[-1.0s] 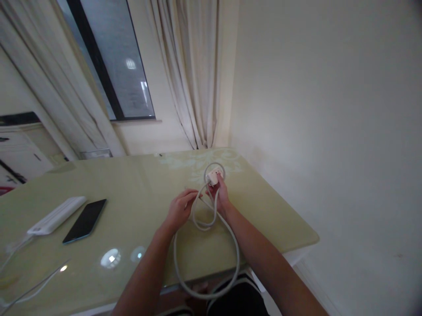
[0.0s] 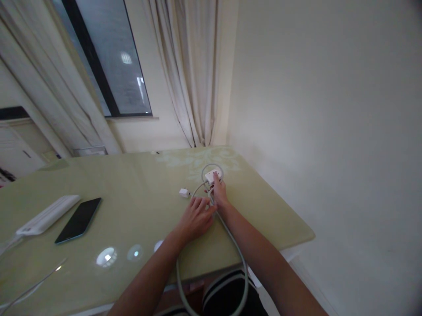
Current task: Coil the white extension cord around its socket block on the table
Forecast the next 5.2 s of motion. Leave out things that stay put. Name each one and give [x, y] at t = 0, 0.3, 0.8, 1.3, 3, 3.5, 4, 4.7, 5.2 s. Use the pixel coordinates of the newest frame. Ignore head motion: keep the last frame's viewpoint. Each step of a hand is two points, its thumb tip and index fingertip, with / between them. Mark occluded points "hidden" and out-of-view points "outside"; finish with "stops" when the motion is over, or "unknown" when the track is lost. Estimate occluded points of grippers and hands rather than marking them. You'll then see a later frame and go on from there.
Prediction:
white extension cord with socket block: [210, 198] [210, 197] [211, 197] [202, 197] hidden [219, 193] [216, 191] [197, 191] [192, 193]
left hand: [209, 215]/[216, 206] [211, 211]/[212, 207] [211, 214]/[217, 211] [176, 196]/[176, 195] unknown

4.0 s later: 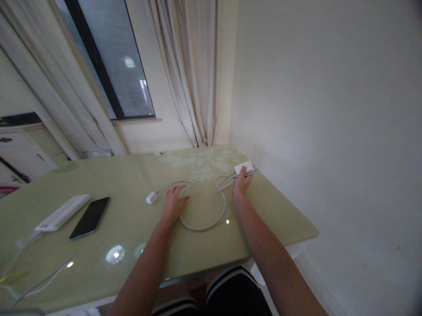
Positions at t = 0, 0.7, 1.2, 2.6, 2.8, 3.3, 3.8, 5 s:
white extension cord with socket block: [218, 190] [200, 190] [195, 192] [195, 189] [197, 187] [203, 191] stops
left hand: [187, 196]/[186, 186] [192, 187]/[194, 183] [194, 185]/[190, 183] [192, 184]/[183, 173] [197, 189]/[194, 177] [204, 193]/[204, 185] [199, 187]/[200, 182] [199, 188]/[202, 186]
right hand: [242, 167]/[240, 165] [204, 175]/[202, 179] [214, 173]/[212, 174] [208, 179]/[209, 181] [202, 188]/[205, 188] [212, 178]/[208, 178] [211, 172]/[210, 174] [212, 179]/[213, 176]

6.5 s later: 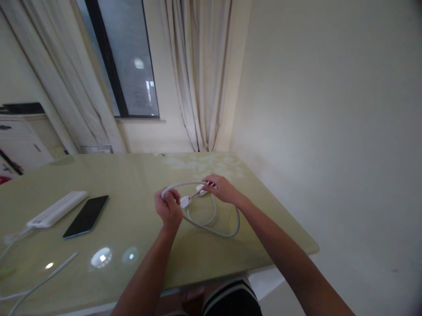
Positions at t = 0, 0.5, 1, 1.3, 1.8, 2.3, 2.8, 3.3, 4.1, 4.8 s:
white extension cord with socket block: [201, 191] [203, 188] [201, 185] [200, 187] [201, 185] [197, 180] [196, 172] [196, 181] [188, 184] [185, 182]
left hand: [167, 191]/[172, 194] [189, 192]/[191, 195] [180, 190]/[182, 189] [182, 189]/[181, 192] [185, 181]/[183, 177] [189, 149]/[197, 155] [170, 142]/[179, 146] [129, 129]/[144, 130] [179, 166]/[179, 171] [126, 145]/[135, 152]
right hand: [201, 187]/[201, 185] [220, 154]/[225, 156] [230, 165]/[227, 165] [234, 170]/[232, 169] [239, 157]/[235, 155] [185, 164]/[188, 157] [197, 161]/[208, 147] [188, 181]/[190, 184] [179, 180]/[180, 182] [184, 185]/[178, 180]

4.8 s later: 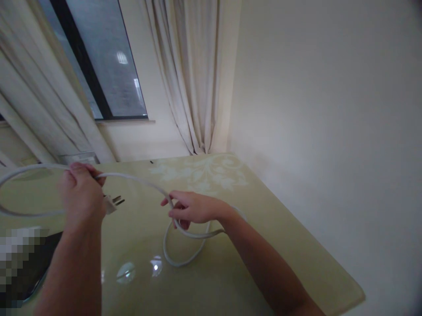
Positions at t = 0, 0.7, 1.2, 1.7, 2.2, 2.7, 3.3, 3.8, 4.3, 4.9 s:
white extension cord with socket block: [171, 207] [190, 203] [190, 204] [177, 201] [177, 223] [183, 203] [186, 203] [181, 188] [146, 172] [173, 193]
left hand: [78, 165]/[94, 173] [155, 184]/[158, 197] [123, 155]/[127, 168] [121, 159]/[132, 176] [183, 189]/[178, 200] [161, 174]/[158, 190] [170, 171]/[171, 182] [132, 155]/[133, 170] unknown
right hand: [169, 214]/[161, 206] [214, 160]/[204, 152] [196, 179]/[189, 172] [176, 206]/[170, 200] [164, 234]/[170, 239] [192, 172]/[192, 174] [184, 174]/[186, 174] [190, 173]/[185, 166] [198, 181]/[200, 180] [166, 199]/[177, 194]

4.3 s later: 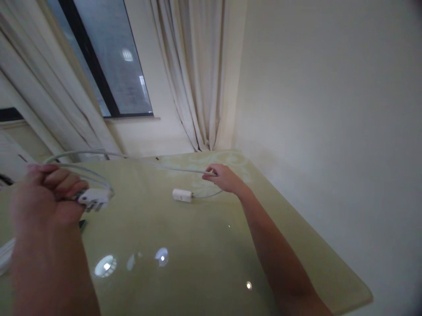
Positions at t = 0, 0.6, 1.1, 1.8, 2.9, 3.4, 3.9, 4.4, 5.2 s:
white extension cord with socket block: [152, 169] [177, 189] [168, 166] [178, 178] [217, 188] [234, 183] [237, 185] [237, 185] [232, 191]
right hand: [202, 178]/[204, 176] [171, 195]/[182, 190] [214, 153]/[219, 161] [186, 175]/[182, 176] unknown

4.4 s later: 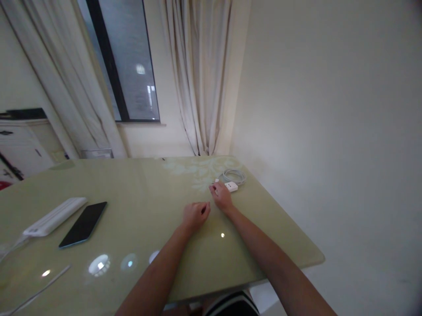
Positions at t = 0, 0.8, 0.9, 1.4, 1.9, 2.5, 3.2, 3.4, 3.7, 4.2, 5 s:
white extension cord with socket block: [231, 182] [227, 187] [224, 186] [213, 195] [206, 188] [211, 191] [208, 193] [207, 193] [207, 194] [206, 197] [201, 200]
left hand: [209, 204]/[203, 215] [201, 194]/[201, 202] [198, 192]/[199, 195] [179, 183]/[183, 186] [165, 181]/[167, 187] [176, 187]/[175, 191] [188, 191]/[187, 189] [188, 192]/[186, 190] [206, 200]/[202, 200] [189, 196]/[187, 191] [176, 182]/[179, 194]
right hand: [212, 185]/[213, 189] [229, 171]/[232, 171] [226, 171]/[228, 171] [211, 178]/[208, 178] [226, 161]/[223, 160] [233, 160]/[230, 162] [228, 182]/[222, 181] [226, 183]/[219, 182] [218, 189]/[210, 185] [226, 191]/[220, 192] [216, 196]/[216, 189]

